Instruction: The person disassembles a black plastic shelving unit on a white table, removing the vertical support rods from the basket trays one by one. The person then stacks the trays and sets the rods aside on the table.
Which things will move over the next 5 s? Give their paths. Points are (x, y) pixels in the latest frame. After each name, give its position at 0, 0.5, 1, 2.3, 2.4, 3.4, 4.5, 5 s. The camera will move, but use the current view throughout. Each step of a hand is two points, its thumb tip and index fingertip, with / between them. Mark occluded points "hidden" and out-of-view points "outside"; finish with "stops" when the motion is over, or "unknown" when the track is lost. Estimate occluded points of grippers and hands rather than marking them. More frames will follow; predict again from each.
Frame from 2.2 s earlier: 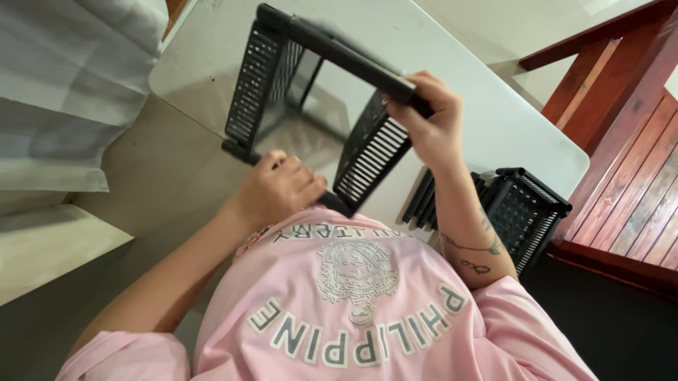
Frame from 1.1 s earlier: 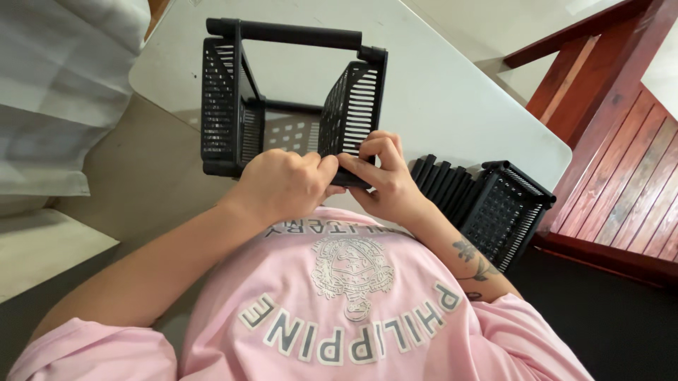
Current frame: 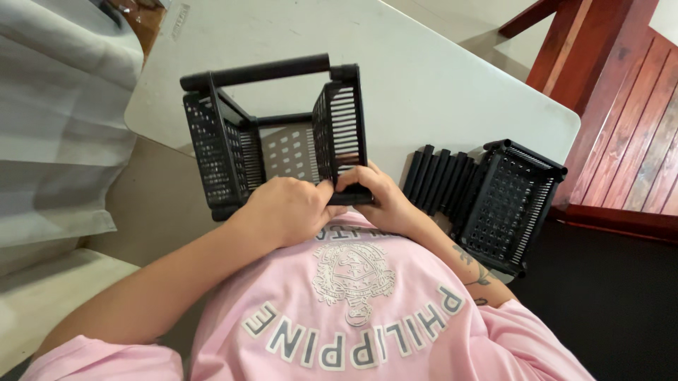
black perforated basket tray: (339, 132) (357, 104) (358, 113) (334, 100) (340, 100) (351, 119) (335, 132) (333, 131)
black perforated basket tray: (220, 150) (241, 110) (259, 79) (233, 101) (243, 98) (224, 115) (201, 157) (190, 164)
black plastic rod: (288, 204) (298, 173) (287, 181) (290, 184) (290, 185) (291, 186) (288, 205) (282, 215)
black plastic rod: (269, 70) (296, 43) (339, 10) (278, 15) (293, 18) (291, 47) (252, 79) (243, 80)
black plastic rod: (284, 120) (301, 104) hidden (289, 66) (298, 62) (295, 81) (278, 146) (265, 124)
black plastic rod: hidden hidden (299, 148) hidden hidden (295, 156) hidden (306, 186)
left hand: (340, 213)/(317, 201) (328, 193)/(332, 180) (317, 201)/(309, 187) (331, 193)/(305, 189) (328, 197)/(308, 187) (333, 200)/(316, 183) (347, 205)/(318, 194) (347, 211)/(319, 215)
right hand: (359, 198)/(347, 186) (361, 169)/(352, 136) (388, 65)/(409, 17) (332, 187)/(329, 168) (335, 185)/(331, 166) (336, 206)/(340, 168) (345, 201)/(335, 177) (350, 193)/(338, 178)

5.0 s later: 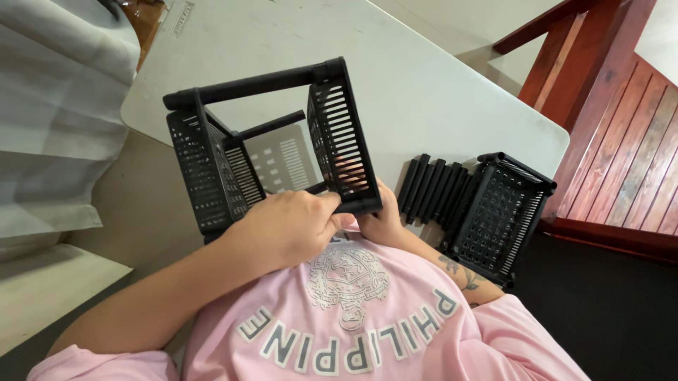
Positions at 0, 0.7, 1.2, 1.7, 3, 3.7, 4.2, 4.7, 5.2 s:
black perforated basket tray: (341, 138) (384, 110) (373, 123) (373, 136) (406, 167) (501, 213) stops
black perforated basket tray: (212, 171) (237, 113) (292, 80) (302, 76) (225, 56) (225, 56) (225, 56) (259, 94) (270, 101)
black plastic rod: (286, 219) (291, 167) (302, 153) (303, 164) hidden hidden (256, 134) (305, 170) (299, 186)
black plastic rod: (257, 84) (202, 41) (215, 98) (226, 112) hidden (143, 91) stops
black plastic rod: (271, 126) (295, 29) outside outside hidden hidden hidden (289, 22) (289, 22)
black plastic rod: (309, 190) (328, 112) (364, 39) (367, 35) hidden hidden (369, 59) stops
left hand: (351, 218)/(322, 220) (322, 166)/(307, 153) (311, 157)/(305, 148) (315, 167)/(295, 161) (371, 178)/(367, 161) (363, 184)/(359, 155) (283, 182)/(281, 172) (293, 181)/(295, 144) (299, 179)/(299, 143)
right hand: (352, 198)/(341, 183) (378, 172)/(375, 157) (373, 177)/(370, 165) (382, 190)/(378, 173) (438, 207)/(457, 190) (382, 194)/(383, 170) (300, 180)/(295, 150) (298, 162)/(304, 174) (294, 192)/(306, 194)

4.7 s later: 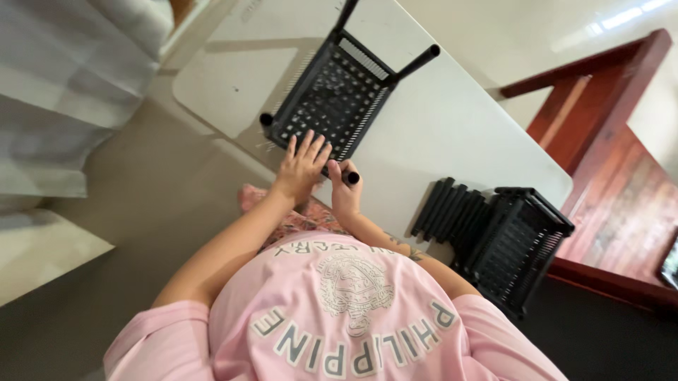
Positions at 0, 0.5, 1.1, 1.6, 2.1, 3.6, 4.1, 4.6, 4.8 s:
black perforated basket tray: (331, 101) (334, 106) (346, 102) (387, 98) (412, 115) (388, 122) (385, 120) (376, 120) (372, 120)
black plastic rod: (341, 175) (338, 192) (384, 170) (441, 186) stops
black plastic rod: (267, 123) (267, 123) (267, 123) (267, 123) (352, 126) (322, 44) (316, 42) stops
black plastic rod: (346, 13) (346, 13) (346, 13) (346, 13) (384, 37) (427, 112) stops
black plastic rod: (416, 64) (416, 64) (416, 64) (416, 64) (536, 99) (433, 187) (445, 184) (432, 186) (426, 184)
left hand: (321, 180)/(330, 144) (325, 178)/(332, 143) (314, 184)/(326, 142) (316, 187)/(334, 144) (325, 211)/(341, 152) (346, 193)/(363, 152) (344, 192)/(367, 148) stops
right hand: (332, 163)/(335, 175) (325, 193)/(336, 197) (367, 178)/(393, 156) (435, 193)/(461, 178) (418, 192)/(439, 176) (396, 200)/(416, 170) (380, 176)/(387, 195) (390, 173)/(384, 189) (385, 170)/(382, 185)

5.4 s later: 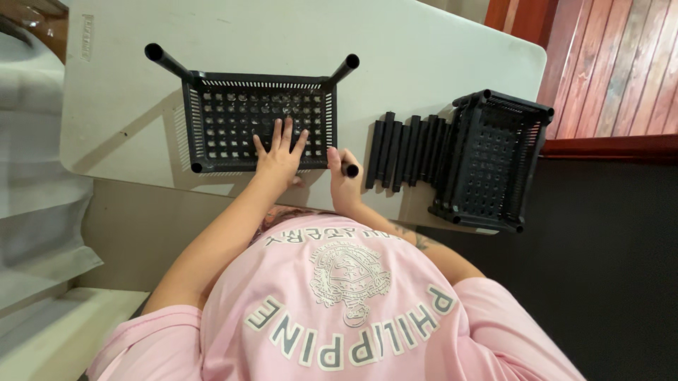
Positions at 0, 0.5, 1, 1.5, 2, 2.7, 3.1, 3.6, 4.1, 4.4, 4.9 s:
black perforated basket tray: (261, 123) (261, 121) (265, 117) (262, 118) (260, 121) (269, 135) (263, 139) (255, 140) (256, 142) (253, 139) (248, 140)
black plastic rod: (169, 64) (169, 64) (169, 64) (169, 64) (169, 64) (203, 59) (212, 51) (212, 44) (202, 55) (213, 48) (228, 41)
black plastic rod: (343, 71) (343, 71) (343, 71) (343, 71) (343, 71) (356, 108) (363, 125) (358, 119) (352, 131) (351, 143) (349, 151)
black plastic rod: (346, 169) (343, 167) (333, 175) (401, 144) (403, 145) hidden hidden hidden hidden hidden hidden
left hand: (300, 187)/(306, 131) (298, 186)/(306, 130) (292, 191)/(309, 133) (292, 193)/(306, 132) (293, 194)/(306, 133) (317, 187)/(303, 145) (326, 168)/(316, 106) (320, 170)/(311, 111) (317, 171)/(309, 111) (308, 177)/(309, 120) (324, 166)/(321, 128)
right hand: (330, 151)/(332, 168) (321, 159)/(329, 168) (312, 174)/(318, 178) (393, 150)/(415, 128) (399, 148)/(417, 129) (361, 136)/(375, 102) (345, 106)/(350, 129) (341, 132)/(348, 117) (337, 137)/(342, 129) (339, 151)/(336, 144) (332, 156)/(336, 147)

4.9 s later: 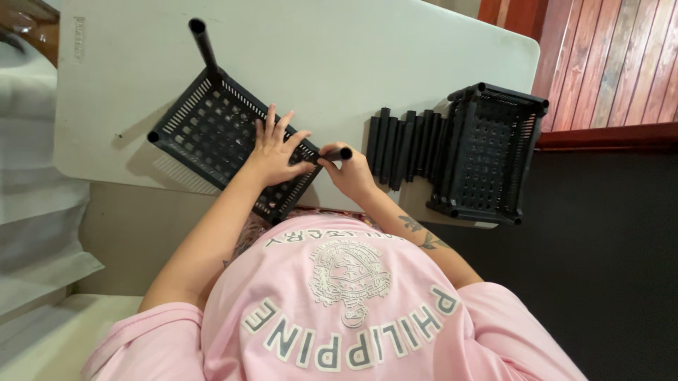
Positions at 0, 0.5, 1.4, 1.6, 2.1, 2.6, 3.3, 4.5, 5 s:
black perforated basket tray: (235, 146) (230, 133) (234, 126) (232, 127) (240, 123) (249, 124) (258, 120) (243, 129) (267, 133)
black plastic rod: (204, 48) (239, 43) (319, 104) (329, 130) (319, 162) (328, 163) (339, 148) (388, 141) hidden
black plastic rod: (336, 156) (349, 143) hidden hidden hidden hidden hidden hidden hidden
left hand: (314, 171)/(310, 131) (305, 193)/(301, 157) (278, 159)/(281, 140) (288, 168)/(285, 141) (301, 172)/(298, 161) (308, 174)/(304, 163) (315, 169)/(312, 158) (315, 181)/(317, 151) (282, 174)/(289, 168)
right hand: (320, 161)/(324, 151) (338, 162)/(342, 131) (340, 156)/(363, 116) (316, 130)/(319, 117) (298, 166)/(304, 171) (306, 161)/(308, 168) (320, 144)/(324, 156) (377, 146)/(392, 122) (351, 163)/(356, 140)

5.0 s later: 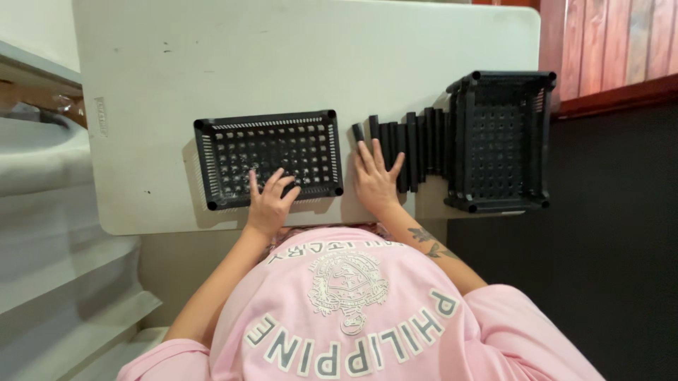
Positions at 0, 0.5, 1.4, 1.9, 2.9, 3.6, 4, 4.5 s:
black perforated basket tray: (269, 160) (313, 137) (404, 142) (402, 145) (414, 137) (332, 122) (256, 134) (206, 140)
black plastic rod: (362, 150) (337, 162) (247, 202) stops
stack of black basket trays: (498, 145) (498, 145) (498, 145) (400, 150) (409, 142) (334, 127) (257, 140) (204, 147)
left hand: (290, 196)/(296, 189) (310, 193)/(315, 191) (369, 184)/(357, 144) (371, 173)/(344, 151) (391, 184)/(354, 149) (301, 183)/(283, 145) (224, 185)/(214, 150) (174, 181)/(167, 152)
right hand: (355, 174)/(356, 151) (382, 160)/(397, 130) (449, 168)/(461, 145) (460, 143)/(428, 152) (462, 149)/(438, 147) (378, 153)/(382, 120) (300, 174)/(302, 137) (244, 175)/(248, 143)

